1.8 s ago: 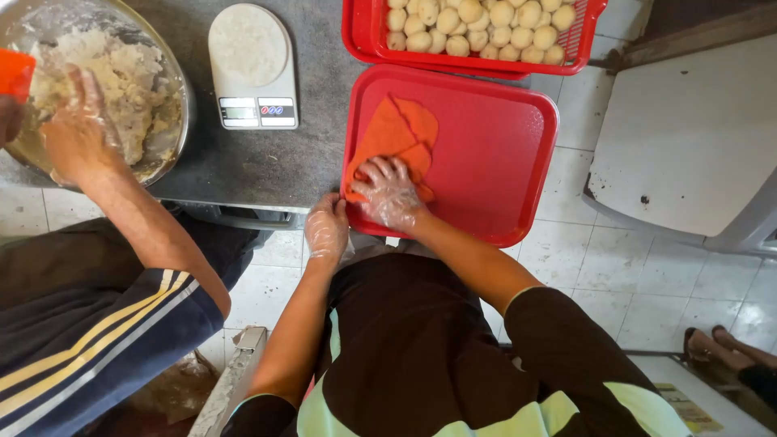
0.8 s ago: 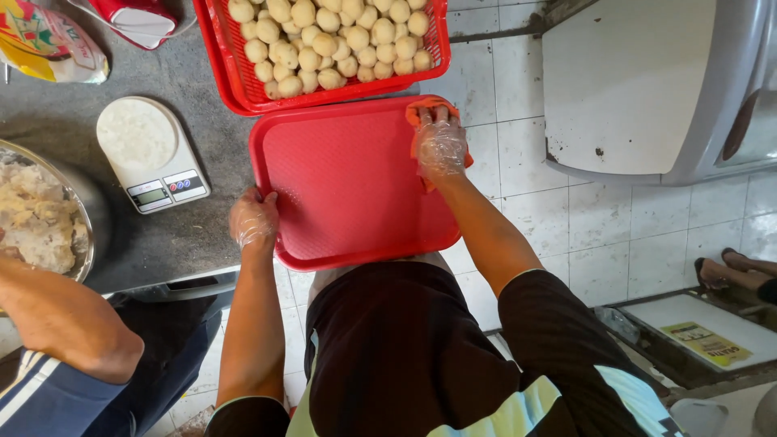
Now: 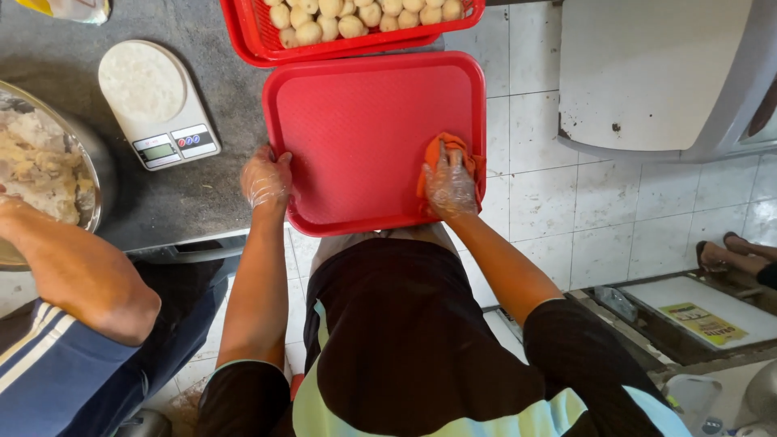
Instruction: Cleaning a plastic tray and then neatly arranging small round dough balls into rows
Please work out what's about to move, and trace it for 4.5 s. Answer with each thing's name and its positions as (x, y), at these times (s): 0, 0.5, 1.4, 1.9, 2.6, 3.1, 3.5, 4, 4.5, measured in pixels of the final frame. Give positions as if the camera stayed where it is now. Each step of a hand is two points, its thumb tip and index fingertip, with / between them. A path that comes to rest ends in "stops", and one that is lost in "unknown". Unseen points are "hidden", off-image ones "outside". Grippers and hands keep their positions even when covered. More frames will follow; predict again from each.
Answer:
orange cloth: (449, 168) (355, 191) (346, 184) (343, 98) (438, 90) (471, 105) (455, 219) (361, 237) (485, 221)
left hand: (289, 155)/(280, 159) (288, 155)/(280, 161) (285, 154)/(278, 159) (271, 148)/(275, 169) (274, 150)/(276, 156) (276, 149)/(278, 155) (280, 148)/(277, 154) (278, 152)/(274, 157) (529, 223)/(505, 189)
right hand: (425, 166)/(439, 148) (321, 233)/(313, 222) (307, 220)/(302, 216) (293, 100)/(280, 83) (403, 83)/(411, 49) (458, 123)/(473, 73) (451, 193)/(463, 180) (330, 232)/(337, 217) (540, 211)/(532, 193)

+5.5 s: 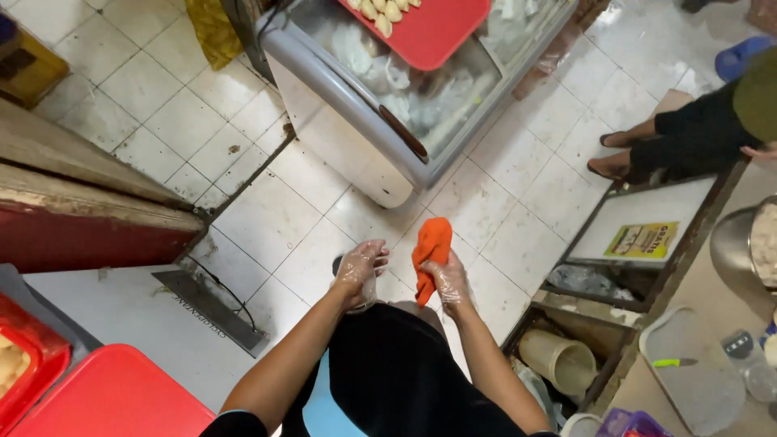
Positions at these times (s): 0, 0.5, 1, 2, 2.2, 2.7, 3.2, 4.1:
orange cloth: (431, 252) (393, 90) (375, 73) (375, 73) (375, 73) (375, 73) (375, 73) hidden
left hand: (381, 242)/(386, 241) (307, 201)/(311, 203) (246, 254)/(259, 246) outside outside outside outside outside
right hand: (416, 266)/(424, 255) (393, 95)/(401, 75) (320, 281)/(313, 267) outside outside outside outside outside

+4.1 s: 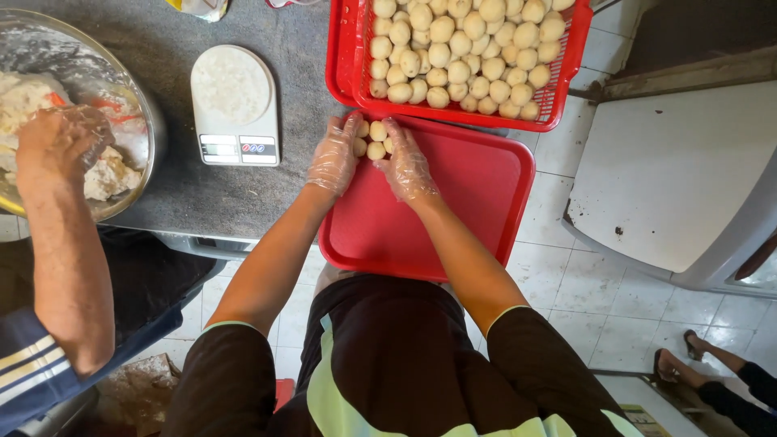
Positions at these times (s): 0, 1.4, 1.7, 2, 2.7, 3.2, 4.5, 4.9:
handful of dough balls: (379, 141) (393, 149) (391, 147) (389, 148) hidden hidden (370, 140) (370, 140)
left hand: (356, 112)/(352, 130) (399, 162)/(402, 129) (404, 154)/(406, 125) (402, 157)/(406, 126) (397, 168)/(403, 132) (417, 166)/(419, 131) (431, 170)/(440, 132) (432, 163)/(436, 128)
right hand: (377, 163)/(386, 120) (404, 140)/(410, 132) (393, 92)/(417, 41) (385, 92)/(390, 63) (415, 147)/(425, 134) (454, 95)/(454, 96) (421, 166)/(436, 131) (490, 107)/(482, 83)

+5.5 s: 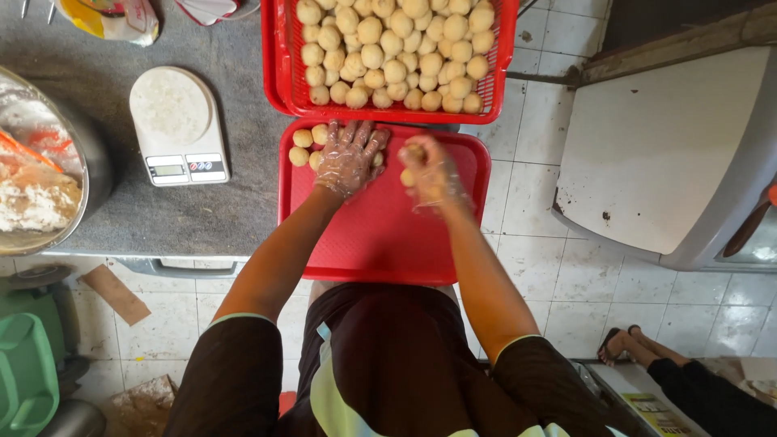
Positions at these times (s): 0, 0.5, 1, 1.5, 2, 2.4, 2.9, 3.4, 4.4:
handful of dough balls: (412, 165) (397, 157) hidden hidden hidden hidden hidden hidden hidden
handful of dough balls: hidden hidden hidden (428, 155) (416, 163) (414, 163) (413, 162) hidden hidden
handful of dough balls: hidden hidden hidden hidden hidden hidden (447, 161) (431, 162) (430, 162)
left hand: (380, 173)/(379, 136) (394, 176)/(401, 134) (400, 172)/(409, 136) (393, 177)/(402, 142) (413, 174)/(420, 139) (417, 172)/(419, 135) (412, 175)/(414, 141) (429, 182)/(438, 139) (431, 175)/(438, 146)
right hand: (400, 150)/(405, 141) (387, 161)/(395, 144) (452, 89)/(452, 73) (418, 158)/(426, 145) (407, 167)/(416, 151) (463, 98)/(451, 33) (423, 183)/(433, 144) (433, 170)/(438, 136) (456, 153)/(465, 112)

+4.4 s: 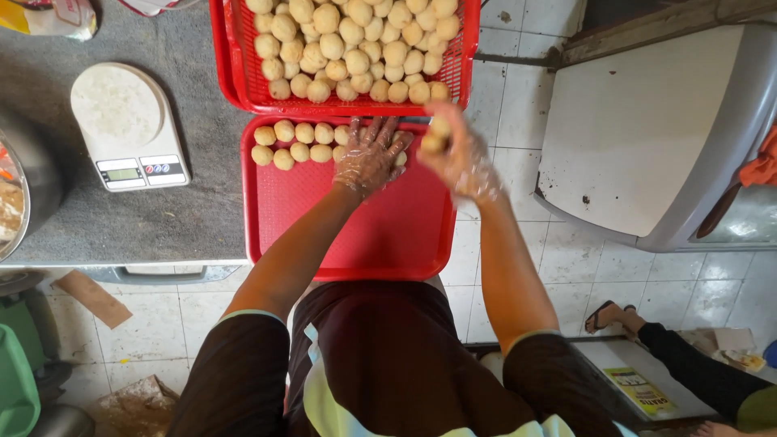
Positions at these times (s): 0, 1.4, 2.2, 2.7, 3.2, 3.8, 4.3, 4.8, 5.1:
handful of dough balls: (436, 135) (418, 152) hidden hidden hidden hidden hidden hidden hidden
handful of dough balls: hidden hidden hidden hidden hidden (474, 135) (452, 147) stops
left hand: (402, 169)/(408, 139) (423, 161)/(431, 133) (422, 172)/(429, 132) (439, 164)/(442, 135) (437, 167)/(432, 142) (433, 168)/(441, 135) stops
right hand: (418, 150)/(427, 105) (424, 97)/(430, 94) (439, 154)/(444, 136) (420, 134)/(424, 93) (419, 109)/(418, 94) (458, 131)/(465, 123) (453, 150)/(459, 136) (450, 151)/(456, 148) (442, 165)/(458, 140)

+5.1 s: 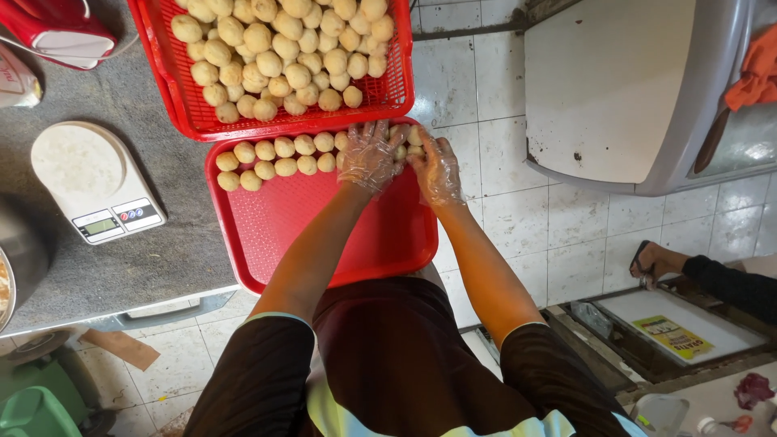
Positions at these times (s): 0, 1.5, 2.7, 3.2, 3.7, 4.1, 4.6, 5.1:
handful of dough balls: hidden hidden hidden hidden (208, 196) (234, 205) (231, 210) (234, 214)
left hand: (400, 162)/(403, 132) (370, 170)/(370, 151) (284, 72)/(310, 31) (292, 68)/(289, 13) (233, 197)/(200, 185) (250, 233)/(248, 199) (228, 208)/(223, 195) (246, 234)/(235, 204)
right hand: (410, 158)/(420, 131) (426, 163)/(447, 133) (355, 62)/(326, 38) (369, 77)/(314, 51) (283, 72)/(333, 46) (319, 99)/(291, 73) (298, 101)/(285, 78) (308, 99)/(306, 73)

